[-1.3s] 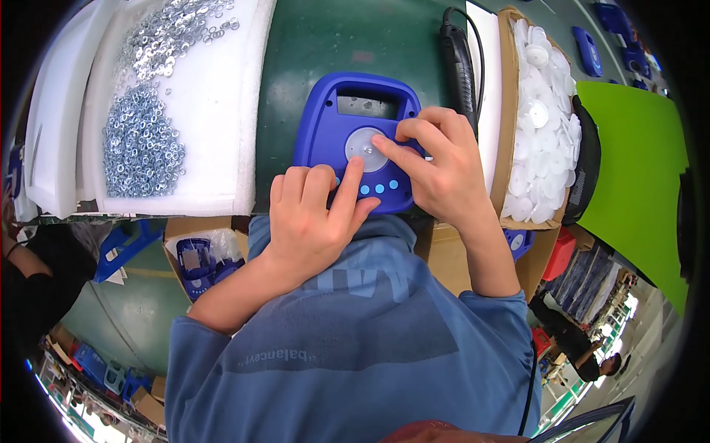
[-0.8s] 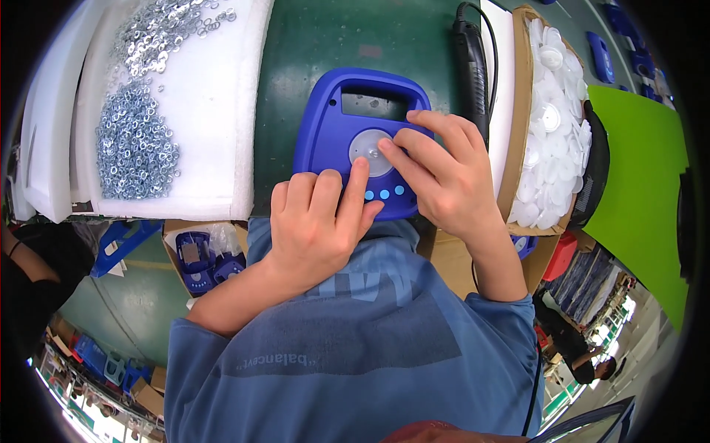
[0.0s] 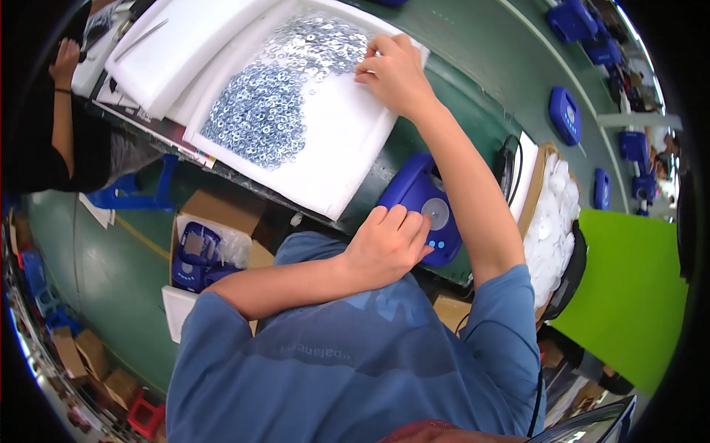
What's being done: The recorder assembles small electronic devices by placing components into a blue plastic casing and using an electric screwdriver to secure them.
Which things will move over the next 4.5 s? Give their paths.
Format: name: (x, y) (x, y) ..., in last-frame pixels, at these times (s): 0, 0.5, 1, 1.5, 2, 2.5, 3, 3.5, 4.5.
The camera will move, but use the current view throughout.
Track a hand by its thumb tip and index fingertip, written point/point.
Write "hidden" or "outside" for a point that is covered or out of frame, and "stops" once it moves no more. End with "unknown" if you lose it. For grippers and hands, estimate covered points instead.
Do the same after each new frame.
black electric screwdriver: (505, 172) (505, 172) (505, 172) (505, 172) (505, 172) (505, 172) (505, 172) (503, 179) (519, 232)
small metal nut: hidden hidden hidden hidden (424, 178) (435, 216) (431, 211) (431, 211) hidden
right hand: (360, 81)/(358, 77) (436, 213)/(440, 207) (443, 228)/(441, 213) (334, 101)/(330, 94) (428, 179)/(429, 174) (440, 235)/(440, 223) (438, 217)/(439, 206) (492, 167)/(508, 180) (513, 256)/(533, 183)

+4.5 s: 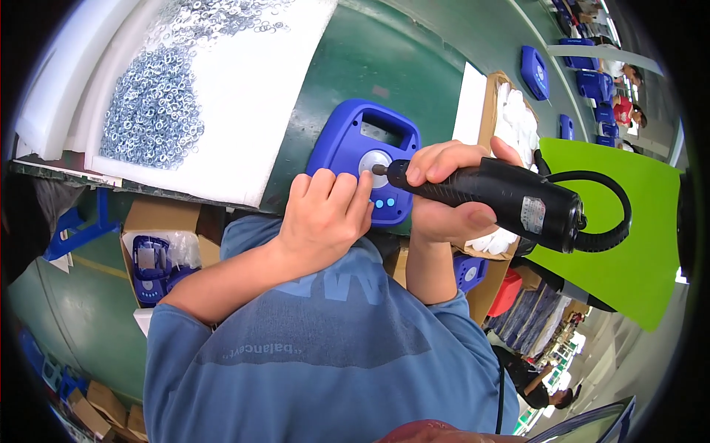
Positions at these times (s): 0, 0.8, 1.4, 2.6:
black electric screwdriver: (490, 193) (490, 177) (486, 165) (490, 169)
right hand: (486, 225)/(497, 126) (486, 140)/(501, 122) (481, 130)/(495, 110) (465, 159)/(485, 107)

